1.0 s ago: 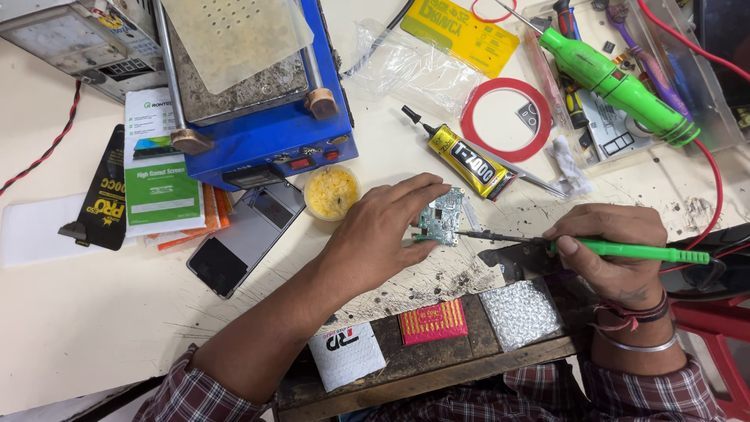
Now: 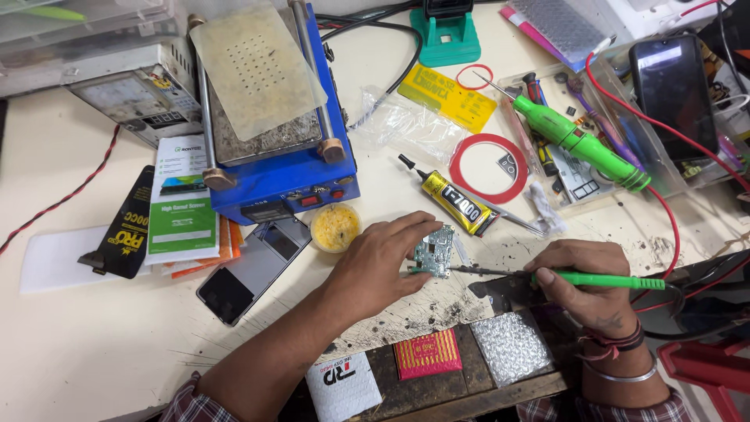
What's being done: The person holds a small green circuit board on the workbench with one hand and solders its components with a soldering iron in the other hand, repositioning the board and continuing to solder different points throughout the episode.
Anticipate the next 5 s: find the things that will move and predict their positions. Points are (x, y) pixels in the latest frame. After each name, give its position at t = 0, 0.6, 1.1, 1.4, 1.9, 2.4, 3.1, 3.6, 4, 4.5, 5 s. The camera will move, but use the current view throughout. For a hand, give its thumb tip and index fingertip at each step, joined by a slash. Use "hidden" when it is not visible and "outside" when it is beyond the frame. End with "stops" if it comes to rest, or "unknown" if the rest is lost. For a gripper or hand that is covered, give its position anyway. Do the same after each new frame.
slim green-handled soldering iron: (566, 278) (563, 271) (566, 264) (567, 263) (570, 261) stops
right hand: (540, 268)/(535, 266) (539, 262)/(534, 262) (541, 257)/(534, 257) (542, 255)/(536, 254) (544, 253)/(537, 251) (550, 250)/(541, 246) (554, 251)/(546, 247) (556, 249)/(548, 245) (554, 250)/(545, 245) stops

